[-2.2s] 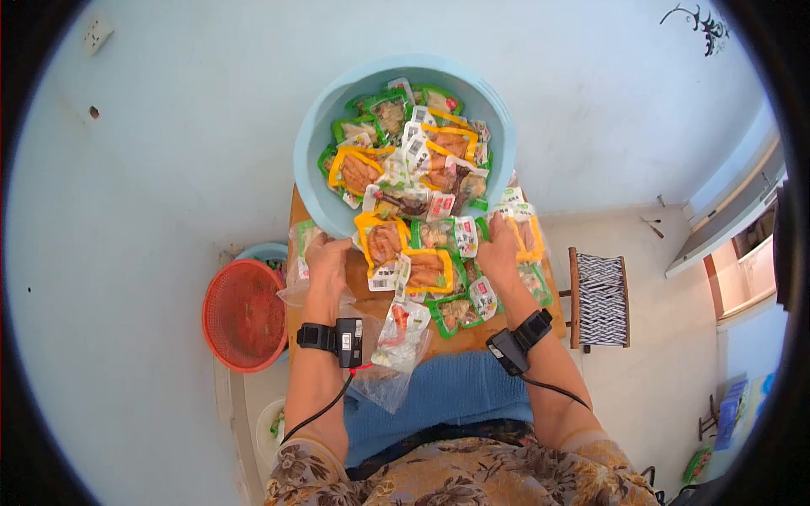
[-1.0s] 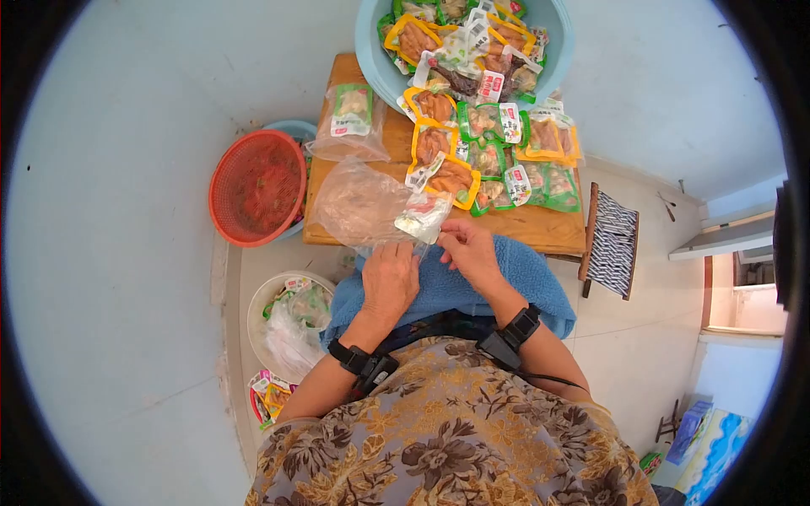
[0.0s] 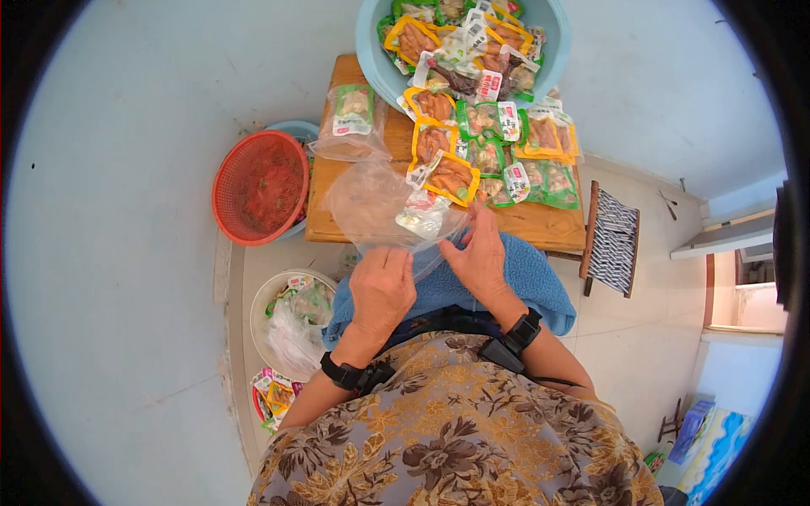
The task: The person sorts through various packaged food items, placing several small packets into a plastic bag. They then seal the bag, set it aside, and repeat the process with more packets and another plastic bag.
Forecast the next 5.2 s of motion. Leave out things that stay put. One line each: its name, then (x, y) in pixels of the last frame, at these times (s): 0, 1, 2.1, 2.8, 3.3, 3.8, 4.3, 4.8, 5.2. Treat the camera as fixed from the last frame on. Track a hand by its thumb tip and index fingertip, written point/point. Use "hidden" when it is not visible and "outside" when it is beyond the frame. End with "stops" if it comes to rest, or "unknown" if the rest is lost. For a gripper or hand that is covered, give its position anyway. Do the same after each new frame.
clear zip bag: (390, 215) (378, 225) (379, 216) (394, 218) (393, 217) (402, 208) (414, 210) (396, 210) (390, 210)
yellow snack packet: (447, 177) (447, 177) (459, 186) (477, 228) (490, 231) (473, 269) (414, 228) (387, 224) (390, 226)
left hand: (407, 256)/(402, 254) (405, 271)/(401, 264) (404, 256)/(405, 240) (428, 246)/(428, 235) (429, 244)/(427, 231) (441, 242)/(441, 230) (454, 249)/(457, 235) (441, 239)/(441, 227) (428, 236)/(426, 223)
right hand: (449, 234)/(461, 220) (446, 238)/(437, 225) (471, 165)/(467, 153) (517, 234)/(517, 232) (517, 233)/(515, 227) (496, 262)/(492, 255) (440, 238)/(430, 222) (417, 230)/(411, 219) (466, 222)/(462, 226)

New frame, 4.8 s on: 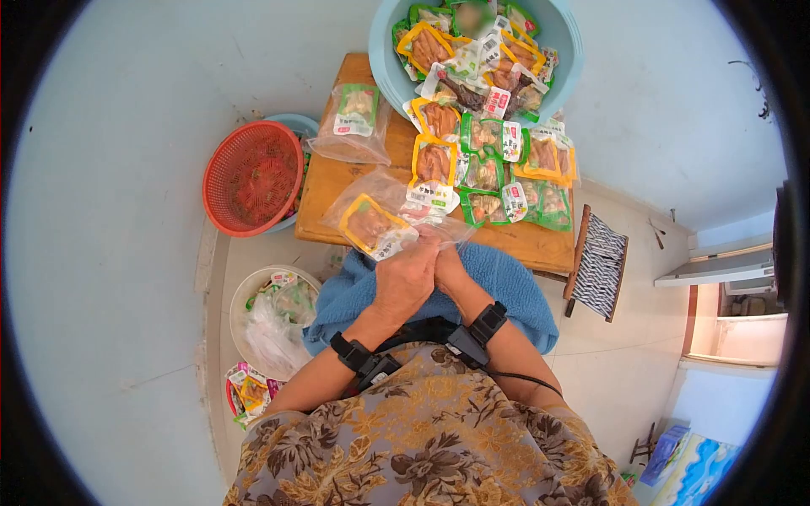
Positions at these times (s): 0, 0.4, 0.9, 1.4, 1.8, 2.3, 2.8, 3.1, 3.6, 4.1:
yellow snack packet: (434, 171) (434, 171) (431, 166) (439, 168) (510, 223) (466, 271) (418, 227) (401, 210) (386, 191) (385, 188)
left hand: (435, 251)/(436, 238) (422, 247)/(421, 234) (422, 258)/(423, 245) (422, 254)/(420, 243) (422, 252)/(421, 242) (427, 253)/(429, 239) stops
right hand: (410, 239)/(404, 227) (461, 236)/(456, 240) (437, 199)/(455, 199) (455, 183)/(463, 185) (548, 210)/(547, 214) (491, 270)/(482, 262) (439, 244)/(435, 228) (419, 230)/(417, 212) (406, 210)/(406, 205) (450, 238)/(440, 232)

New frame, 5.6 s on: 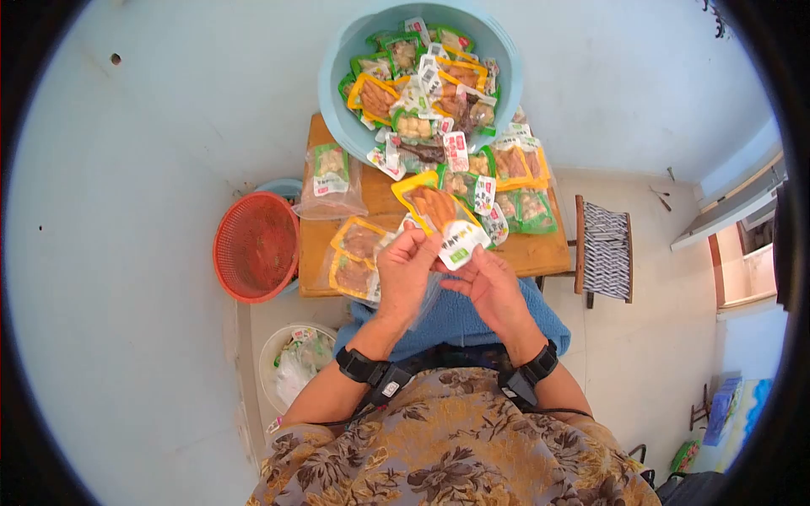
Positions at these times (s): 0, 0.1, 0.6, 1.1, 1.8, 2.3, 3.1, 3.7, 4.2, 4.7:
yellow snack packet: (439, 218) (450, 240) (458, 274) (505, 292) (465, 298) (396, 270) (354, 277) (339, 277) (350, 280) (350, 280)
left hand: (431, 233)/(437, 243) (447, 260)/(451, 264) (437, 292)/(444, 291) (440, 316)/(423, 306) (426, 301)/(421, 299) (426, 300)/(421, 298) (424, 295)/(421, 291) (403, 253)/(400, 244) (376, 107)/(357, 71) (367, 117)/(358, 115)
right hand: (472, 249)/(451, 246) (480, 253)/(463, 245) (497, 278)/(478, 264) (522, 299)/(517, 286) (483, 294)/(477, 290) (417, 277)/(406, 258) (372, 289)/(385, 289) (410, 279)/(406, 289) (482, 306)/(470, 304) (482, 299)/(471, 298)

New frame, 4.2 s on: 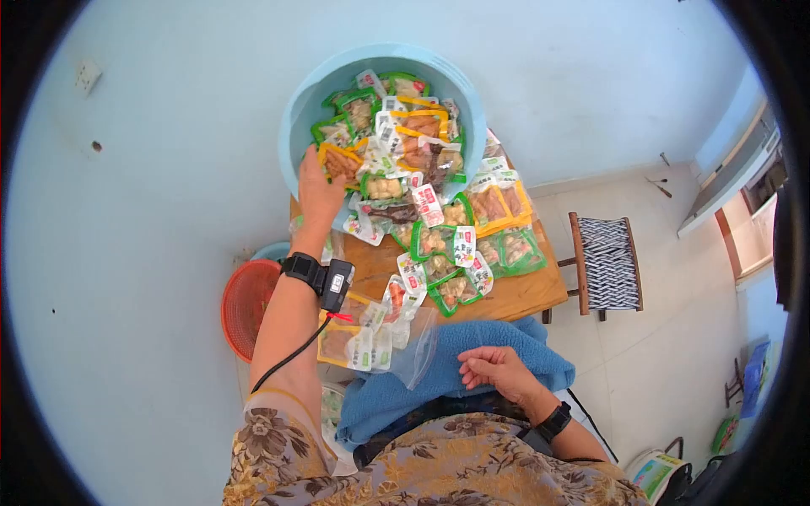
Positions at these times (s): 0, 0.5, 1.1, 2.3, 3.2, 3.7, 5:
clear zip bag: (377, 339) (377, 339) (377, 339) (364, 335) (360, 334) (364, 333) (368, 335)
yellow snack packet: (342, 164) (338, 181) (445, 359) (407, 336) (355, 315) (352, 312) (352, 318)
left hand: (340, 176)/(314, 144) (332, 191)/(323, 189) (418, 356)/(419, 344) (410, 355)/(408, 346) (405, 362)/(403, 350) (407, 362)/(405, 353) (375, 375)/(376, 357)
right hand: (471, 361)/(460, 359) (470, 355)/(460, 354) (468, 359)/(458, 352) (429, 342)/(418, 330) (379, 324)/(375, 310) (380, 318)/(383, 313) (411, 305)/(419, 300)

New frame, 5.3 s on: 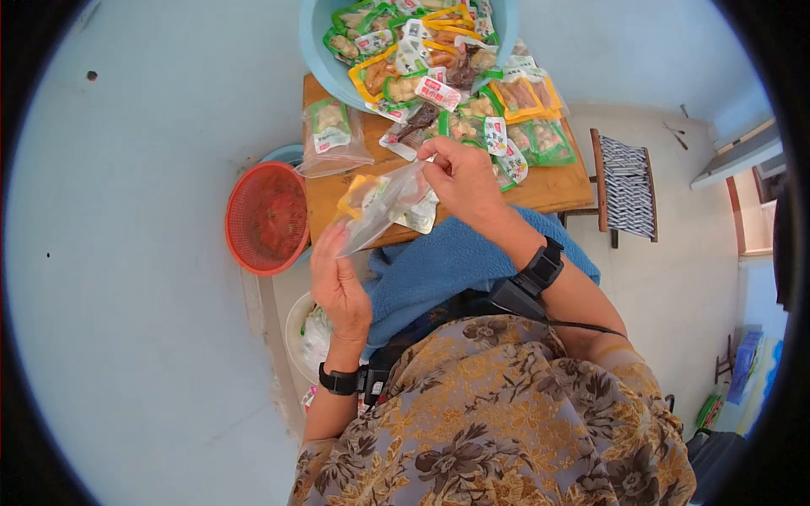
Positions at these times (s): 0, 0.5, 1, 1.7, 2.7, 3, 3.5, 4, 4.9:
clear zip bag: (383, 206) (343, 230) (414, 253) (409, 254) (446, 268) (448, 274) (426, 279) (443, 274) (430, 279)
yellow snack packet: (363, 197) (349, 248) (418, 269) (416, 266) hidden hidden hidden hidden hidden
left hand: (342, 252)/(346, 231) (270, 262)/(289, 237) (342, 257)/(364, 237) (321, 261)/(323, 231) (406, 284)/(393, 283) (423, 296)/(412, 292) (367, 316)/(351, 309) (422, 305)/(406, 293) (389, 292)/(379, 288)
right hand: (428, 163)/(428, 158) (417, 161)/(409, 159) (488, 211)/(485, 203) (487, 218)/(480, 215) (498, 250)/(495, 243) (483, 262)/(481, 253) (485, 266)/(492, 265) (486, 266)/(491, 264) (475, 266)/(467, 232)

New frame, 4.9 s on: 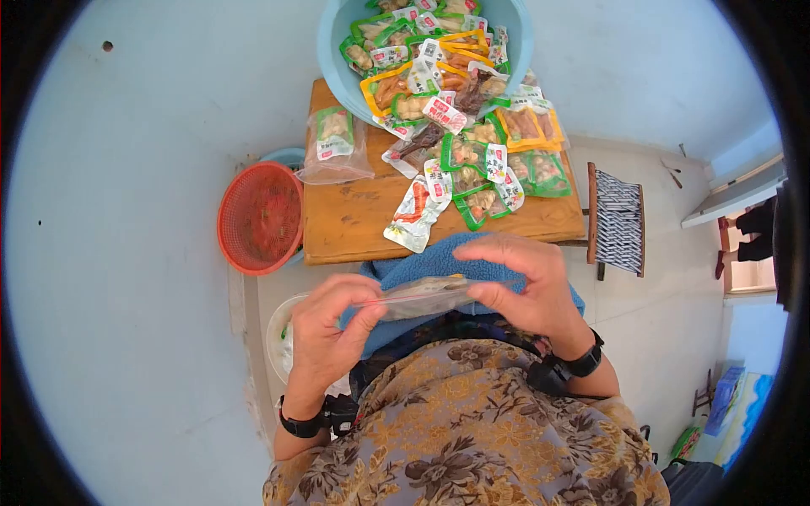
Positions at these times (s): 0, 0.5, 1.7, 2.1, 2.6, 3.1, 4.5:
clear zip bag: (424, 297) (430, 297) (415, 291) (419, 288) (418, 284) (428, 286) (463, 233)
yellow snack packet: hidden hidden hidden hidden hidden (415, 305) (443, 242)
left hand: (383, 306)/(373, 302) (380, 309)/(370, 300) (378, 309)/(375, 306) (374, 305)/(370, 303) (364, 299)/(367, 303) (386, 271)/(386, 282) (381, 244)/(381, 260)
right hand: (469, 289)/(464, 256) (393, 317)/(387, 304) (476, 283)/(483, 280) (479, 281)/(488, 266) (458, 298)/(450, 295) (461, 292)/(459, 293) (486, 243)/(477, 228)

